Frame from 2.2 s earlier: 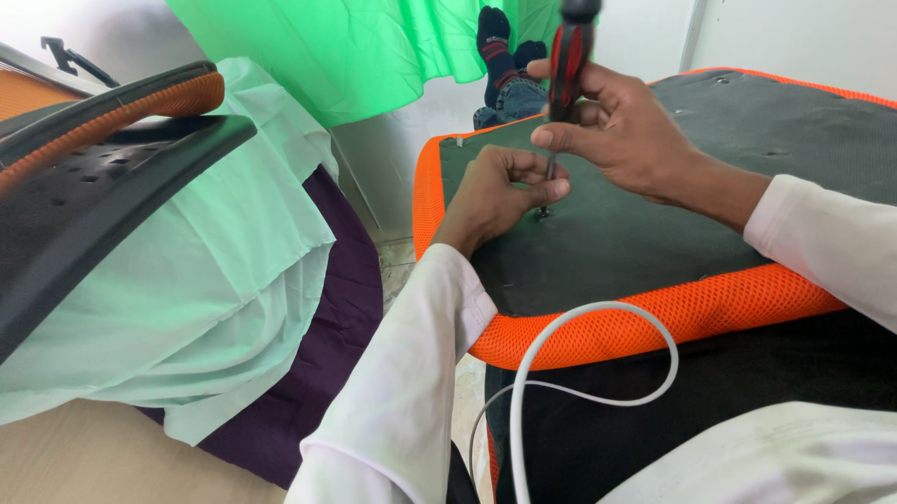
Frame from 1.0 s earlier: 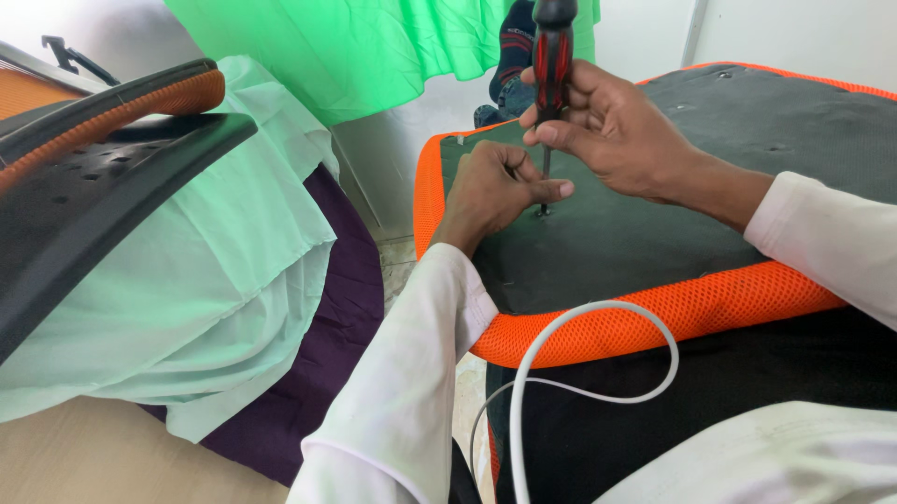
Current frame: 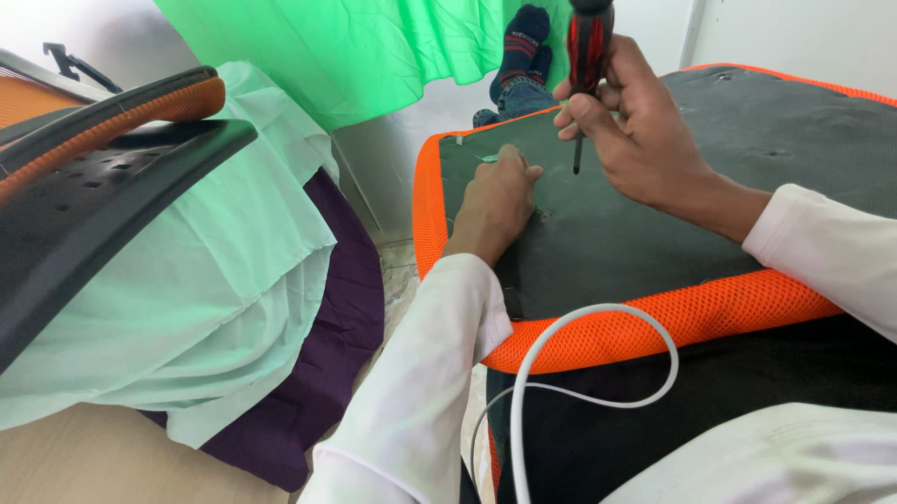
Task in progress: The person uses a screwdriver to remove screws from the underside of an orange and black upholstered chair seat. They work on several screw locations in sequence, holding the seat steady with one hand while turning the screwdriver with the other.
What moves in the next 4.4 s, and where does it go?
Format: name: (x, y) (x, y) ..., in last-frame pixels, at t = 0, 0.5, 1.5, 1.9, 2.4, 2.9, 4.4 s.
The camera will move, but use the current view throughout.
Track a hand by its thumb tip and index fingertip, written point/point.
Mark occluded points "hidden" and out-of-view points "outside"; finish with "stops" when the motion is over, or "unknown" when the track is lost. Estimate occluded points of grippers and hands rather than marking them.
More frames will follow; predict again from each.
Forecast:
red and black screwdriver: (584, 70) (574, 79) (802, 77) (821, 107) (829, 109) (844, 102) (884, 3)
left hand: (536, 169)/(519, 171) (528, 157)/(523, 170) (560, 183)/(539, 194) (570, 200)/(545, 207) (555, 194)/(521, 206) (541, 197)/(525, 210) (618, 153)/(595, 166)
right hand: (572, 102)/(571, 64) (563, 114)/(561, 68) (769, 98)/(782, 118) (788, 140)/(832, 134) (800, 145)/(826, 128) (806, 133)/(828, 120) outside/(869, 13)

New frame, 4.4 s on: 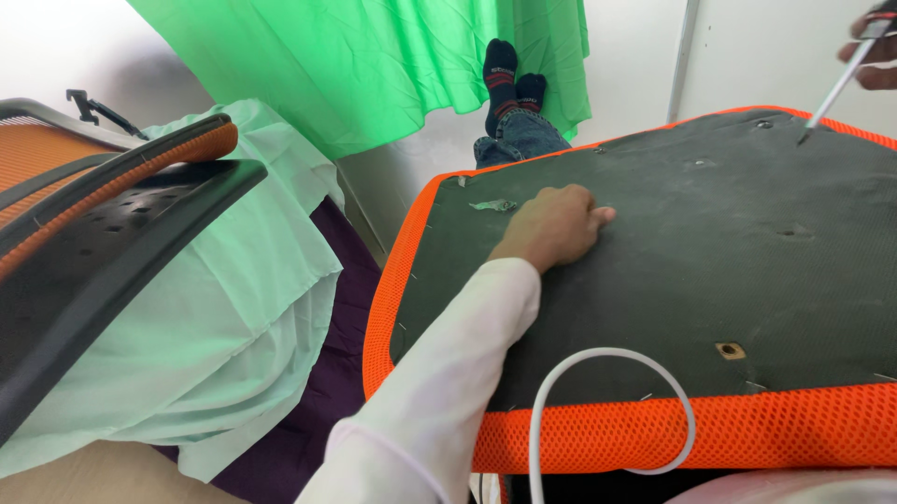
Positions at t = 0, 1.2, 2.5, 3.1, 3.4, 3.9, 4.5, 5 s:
red and black screwdriver: (862, 49) (673, 122) (793, 68) (870, 203) (853, 126) (854, 125) (670, 133) (644, 137)
orange and black chair seat: (673, 259) (657, 277) (637, 285) (637, 286) (674, 251) (689, 245) (685, 254) (680, 257)
left hand: (610, 207)/(588, 217) (504, 215)/(491, 208) (471, 250)/(450, 258) (468, 256)/(441, 259) (512, 261)/(481, 263) (590, 298)/(531, 291) (610, 305)/(546, 282) (598, 293)/(545, 285)
right hand: (846, 45)/(848, 57) (672, 92)/(659, 119) (762, 87)/(799, 68) (844, 208)/(849, 201) (814, 143)/(827, 120) (831, 131)/(831, 123) (663, 98)/(675, 99) (640, 127)/(680, 35)

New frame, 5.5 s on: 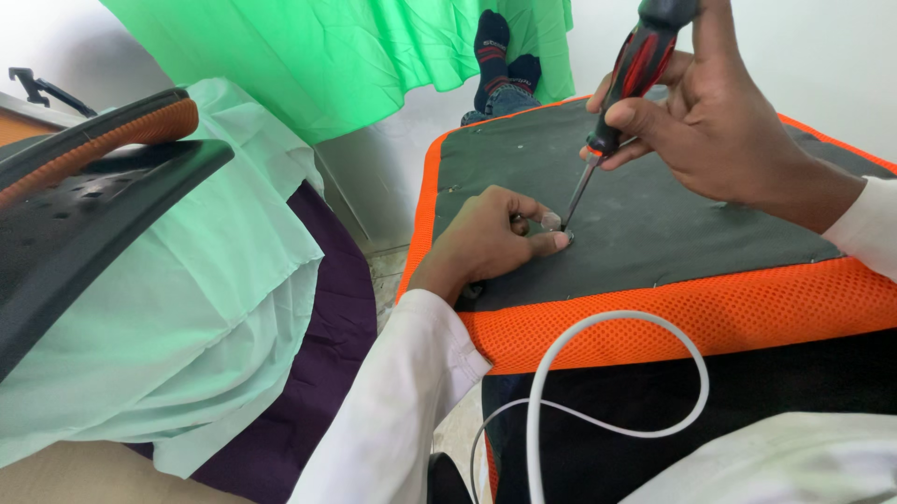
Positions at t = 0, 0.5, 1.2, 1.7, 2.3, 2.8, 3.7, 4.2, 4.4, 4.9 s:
red and black screwdriver: (622, 101) (619, 103) (546, 106) (563, 102) (563, 104) (585, 99) (602, 96) (612, 101) (611, 100) (623, 106)
left hand: (561, 251)/(552, 226) (549, 248)/(552, 228) (546, 191)/(552, 203) (560, 220)/(572, 203) (571, 227)/(568, 217) (576, 227)/(566, 218) (574, 235)/(564, 220) (571, 242)/(560, 221) (572, 234)/(569, 212) (572, 231)/(567, 212)
right hand: (612, 109)/outside (616, 112)/outside (531, 124)/(544, 17) (555, 102)/(545, 72) (574, 99)/outside (569, 96)/(601, 18) (584, 95)/outside (593, 122)/outside (594, 120)/outside (608, 124)/(676, 9)

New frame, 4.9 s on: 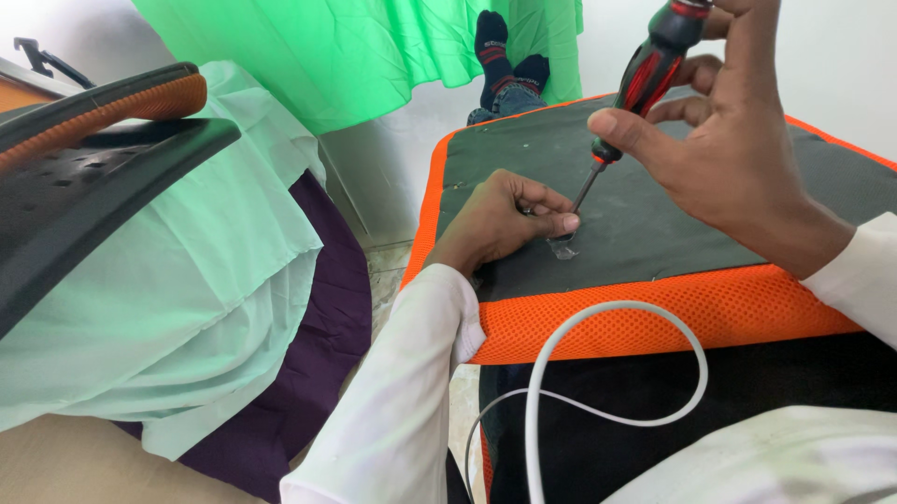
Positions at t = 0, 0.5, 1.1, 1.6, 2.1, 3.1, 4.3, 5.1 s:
red and black screwdriver: (631, 105) (633, 104) (628, 101) (640, 99) (647, 97) (639, 109) (636, 100) (656, 108)
right hand: (615, 123)/(687, 9) (628, 111)/outside (648, 87)/outside (633, 99)/outside (663, 69)/outside (634, 107)/(691, 15) (658, 95)/outside (657, 95)/(724, 2)

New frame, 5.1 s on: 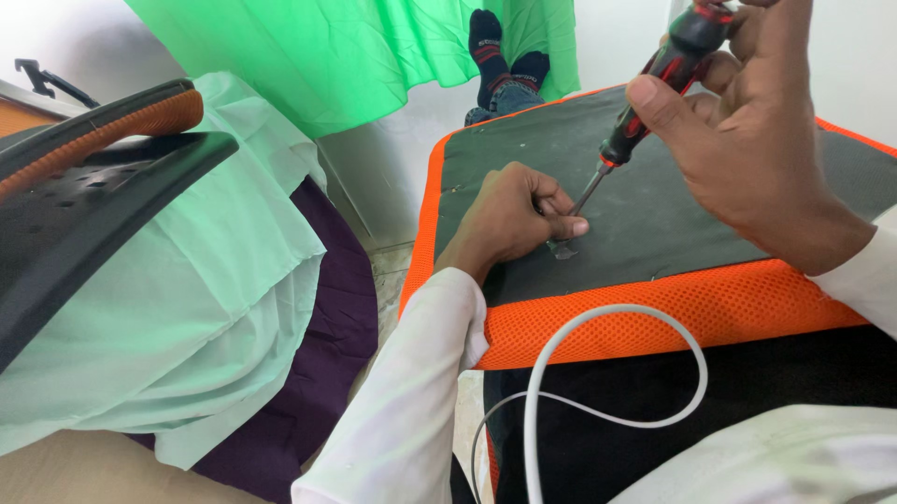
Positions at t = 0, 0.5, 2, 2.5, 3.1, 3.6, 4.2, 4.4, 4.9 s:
red and black screwdriver: (645, 106) (644, 107) (644, 106) (641, 108) (660, 113) (634, 103) (634, 99) (645, 102) (625, 104)
right hand: (644, 93)/outside (650, 94)/(707, 2) (636, 101)/(685, 20) (649, 91)/(676, 11) (674, 77)/outside (670, 73)/outside (653, 85)/(687, 4) (651, 86)/(683, 12) (637, 94)/outside

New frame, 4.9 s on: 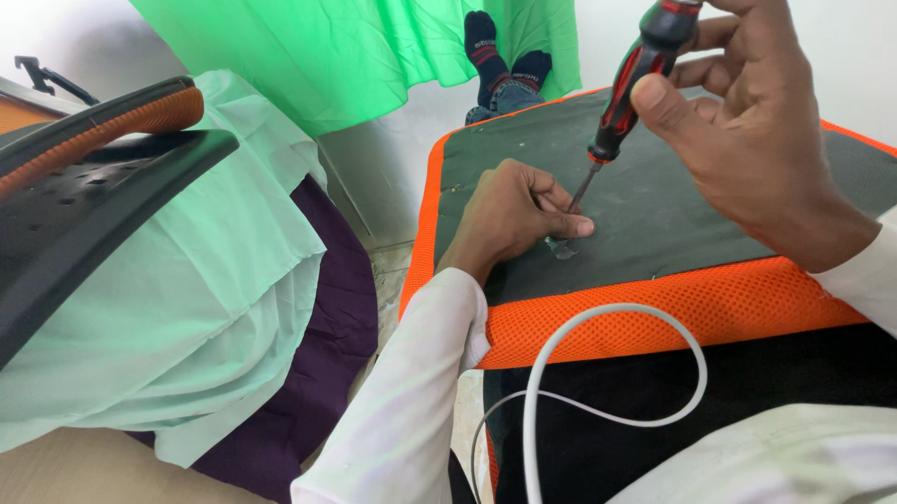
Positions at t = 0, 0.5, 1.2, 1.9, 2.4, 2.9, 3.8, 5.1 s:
red and black screwdriver: (628, 102) (646, 104) (642, 99) (647, 97) (643, 103) stops
right hand: (639, 92)/outside (655, 76)/(683, 12) (650, 85)/outside (643, 79)/outside (659, 87)/outside (664, 72)/(675, 11) (655, 80)/outside (680, 79)/outside

